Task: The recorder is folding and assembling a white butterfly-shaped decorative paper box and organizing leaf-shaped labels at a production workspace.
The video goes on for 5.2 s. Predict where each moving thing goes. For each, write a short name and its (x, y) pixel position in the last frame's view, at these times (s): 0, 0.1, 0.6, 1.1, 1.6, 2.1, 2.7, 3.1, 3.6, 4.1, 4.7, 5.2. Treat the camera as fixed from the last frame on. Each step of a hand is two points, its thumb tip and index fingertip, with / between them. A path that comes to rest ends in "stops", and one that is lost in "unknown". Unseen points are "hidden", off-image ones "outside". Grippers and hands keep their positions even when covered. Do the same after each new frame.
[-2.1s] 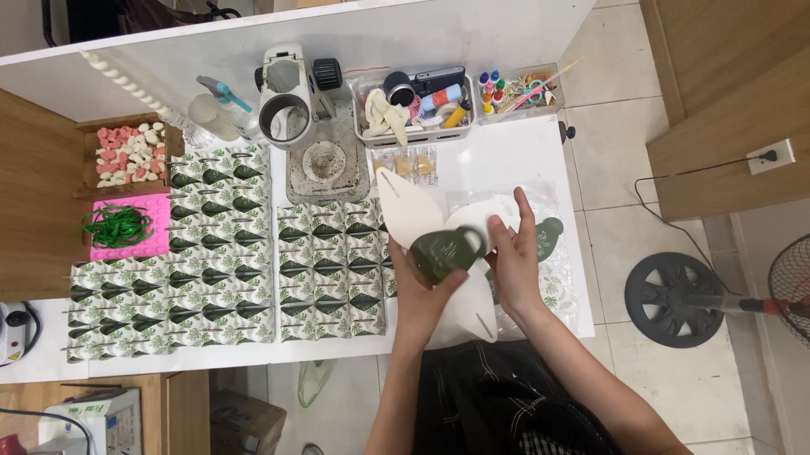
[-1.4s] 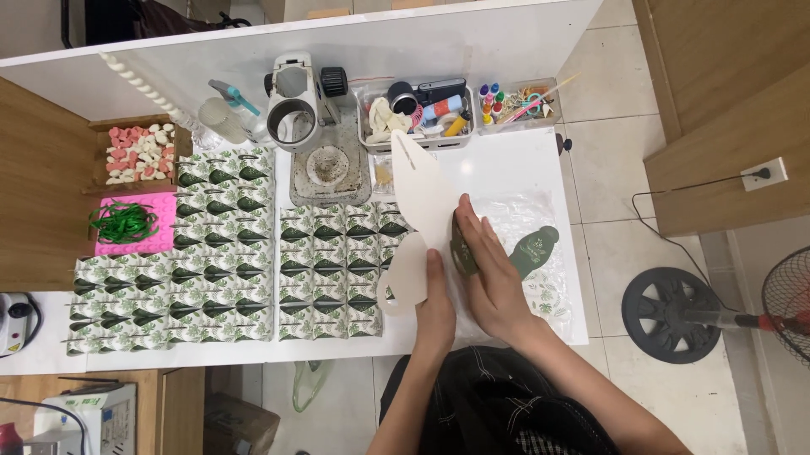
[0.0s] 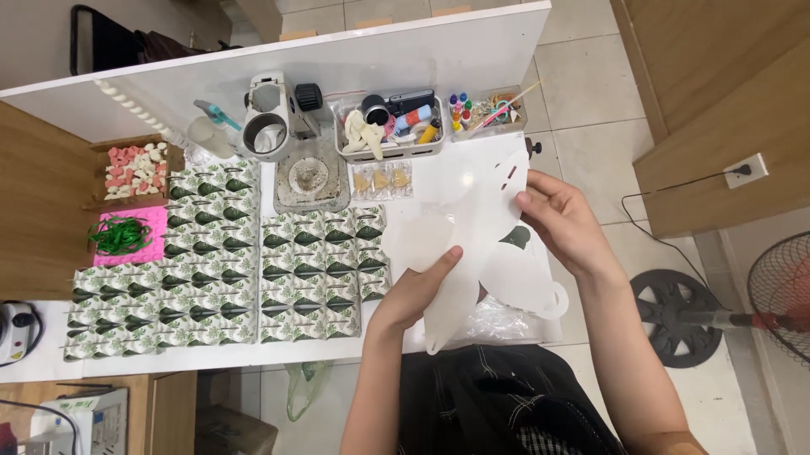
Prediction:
white butterfly-shaped paper box blank: (473, 249) (458, 252) (436, 278) (420, 281) (431, 265) (425, 249) (439, 239) (443, 242) (444, 249) (447, 247) (435, 248) (432, 245)
left hand: (458, 252)/(464, 268) (449, 248)/(453, 245) (410, 245)/(448, 238) (409, 254)/(434, 248) (418, 259)/(429, 260) (411, 246)/(425, 243) (430, 246)/(447, 239) (440, 255)/(450, 244) (418, 241)/(432, 234) (448, 243)/(426, 255) (444, 215)/(437, 233) (443, 219)/(439, 235)
right hand: (526, 192)/(504, 173) (505, 217)/(493, 189) (463, 331)/(434, 269) (440, 327)/(407, 266) (453, 228)/(471, 178) (438, 304)/(417, 259) (442, 245)/(468, 202) (467, 235)/(481, 202) (477, 227)/(487, 197) (441, 212)/(440, 177) (452, 222)/(436, 186) (463, 206)/(431, 189)

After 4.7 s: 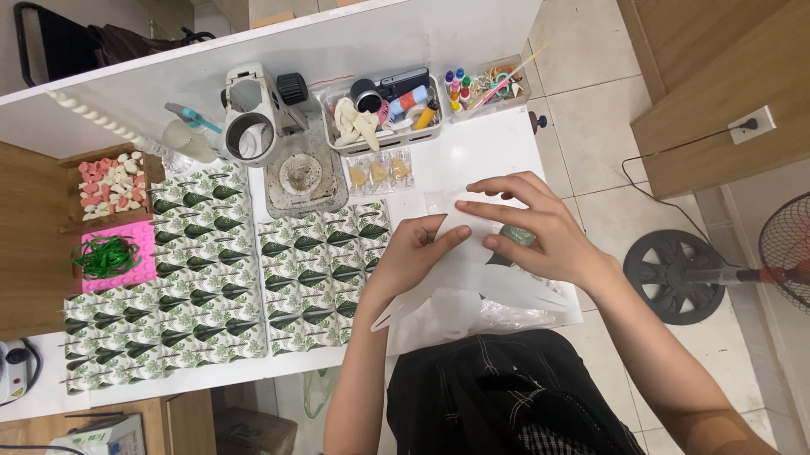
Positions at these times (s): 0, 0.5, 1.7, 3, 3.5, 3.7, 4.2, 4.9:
white butterfly-shaped paper box blank: (461, 272) (460, 273) (433, 252) (456, 301) (445, 293) (447, 300) (440, 266) (461, 234)
left hand: (466, 230)/(458, 249) (467, 237)/(462, 252) (355, 208)/(379, 200) (465, 244)/(432, 270) (465, 241)/(454, 253) (457, 239)/(439, 241) (398, 223)/(393, 211) (426, 235)/(431, 227)
right hand: (480, 244)/(460, 206) (499, 237)/(453, 209) (526, 201)/(519, 172) (475, 248)/(457, 224) (492, 210)/(444, 228) (490, 213)/(446, 226) (536, 205)/(483, 188) (494, 228)/(481, 234)

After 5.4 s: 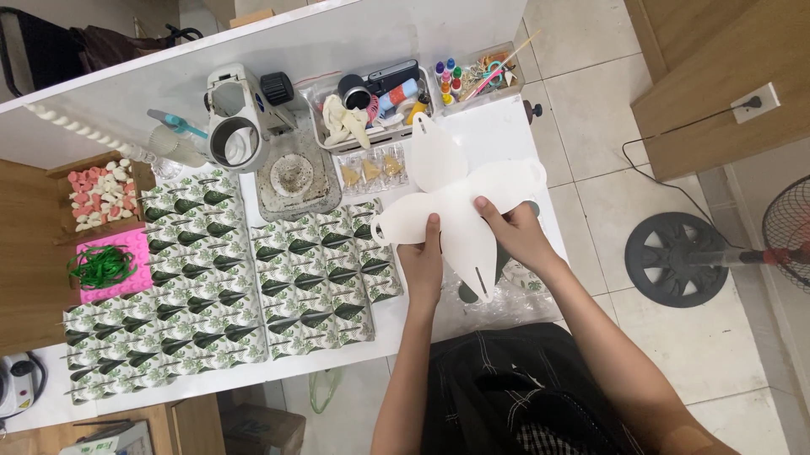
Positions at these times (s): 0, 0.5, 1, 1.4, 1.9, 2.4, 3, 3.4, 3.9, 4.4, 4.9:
white butterfly-shaped paper box blank: (453, 210) (452, 191) (449, 201) (446, 202) stops
left hand: (435, 218)/(437, 214) (422, 197)/(433, 195) (424, 207)/(435, 216) (416, 209)/(429, 213) (430, 209)/(434, 206) (425, 216)/(440, 229) (414, 218)/(432, 226) (414, 215)/(427, 219) (411, 214)/(426, 215) (415, 215)/(434, 230) (409, 216)/(429, 245)
right hand: (480, 201)/(476, 221) (482, 188)/(469, 197) (475, 195)/(472, 196) (476, 195)/(482, 236) (472, 196)/(471, 220) (472, 202)/(474, 214) (474, 204)/(484, 240) (478, 201)/(485, 238) (482, 199)/(496, 243) (486, 202)/(492, 236) (485, 200)/(500, 241)

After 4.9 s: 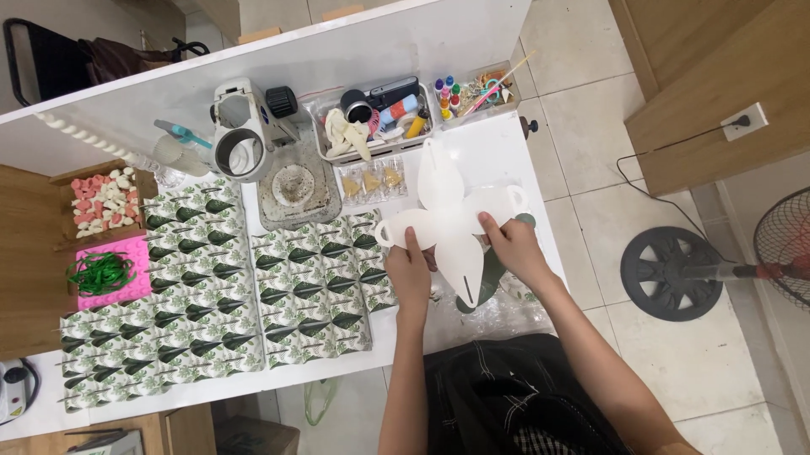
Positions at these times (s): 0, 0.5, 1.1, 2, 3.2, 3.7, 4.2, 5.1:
white butterfly-shaped paper box blank: (447, 224) (445, 228) (441, 228) (451, 223) (450, 269) (466, 155) (473, 173) (455, 172)
left hand: (410, 231)/(429, 260) (399, 233)/(426, 261) (394, 234)/(419, 257) (420, 226)/(431, 248) (454, 215)/(412, 229) (419, 234)/(386, 212) (442, 192)/(461, 192) (423, 182)/(435, 190)
right hand: (484, 217)/(498, 257) (484, 218)/(492, 257) (489, 217)/(494, 251) (478, 217)/(485, 252) (483, 220)/(484, 212) (512, 147)/(505, 150) (513, 161)/(492, 174) (490, 174)/(490, 210)

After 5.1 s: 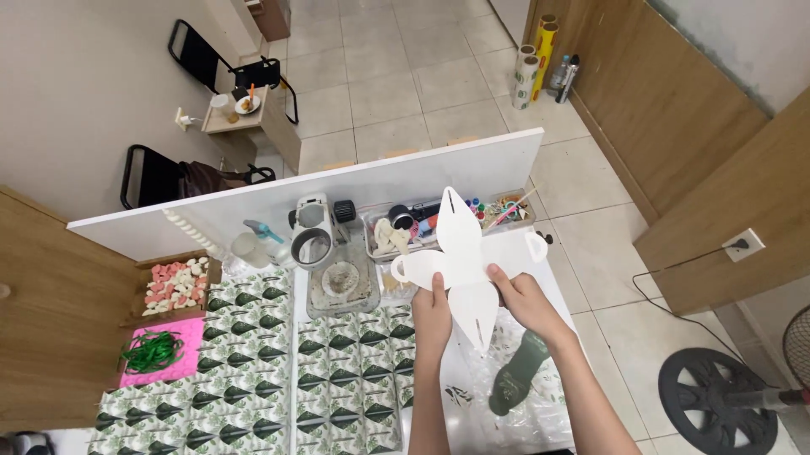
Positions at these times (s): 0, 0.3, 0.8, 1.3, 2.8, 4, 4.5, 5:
white butterfly-shaped paper box blank: (464, 269) (457, 269) (446, 276) (444, 277) (442, 285) (441, 289) (446, 266) (384, 276)
left hand: (437, 276)/(447, 285) (429, 276)/(440, 285) (424, 287)/(431, 293) (417, 289)/(431, 301) (399, 297)/(410, 291) (390, 298)/(407, 303) (378, 300)/(395, 284) (388, 296)/(411, 287)
right hand: (494, 269)/(497, 303) (483, 269)/(497, 306) (470, 273)/(486, 309) (471, 277)/(480, 314) (473, 283)/(481, 311) (489, 283)/(491, 308) (507, 274)/(498, 301) (433, 312)/(439, 334)

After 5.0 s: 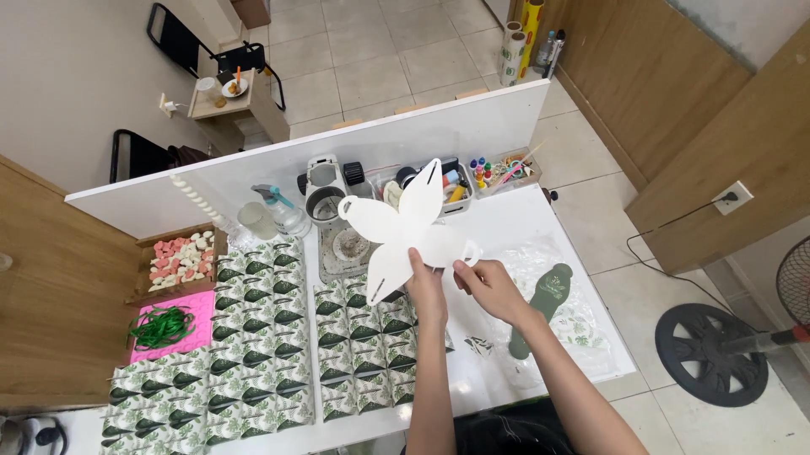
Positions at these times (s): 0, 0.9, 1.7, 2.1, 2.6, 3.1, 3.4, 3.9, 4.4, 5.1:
white butterfly-shaped paper box blank: (408, 231) (466, 248) (466, 254) (462, 253) (461, 249) (468, 243) (464, 242) (456, 243) (462, 250) (461, 249)
left hand: (412, 252)/(432, 244) (442, 251)/(452, 259) (439, 254)/(449, 261) (439, 260)/(447, 265) (439, 257)/(449, 260) (432, 253)/(442, 248) (439, 250)/(447, 246) (426, 250)/(443, 254) (436, 257)/(446, 261) (428, 259)/(447, 264)
right hand: (461, 259)/(466, 283) (486, 244)/(481, 266) (489, 247)/(494, 282) (486, 249)/(502, 285) (485, 247)/(492, 284) (494, 242)/(504, 282) (490, 241)/(496, 280) (482, 242)/(487, 281) (486, 247)/(488, 283) (489, 244)/(500, 281)

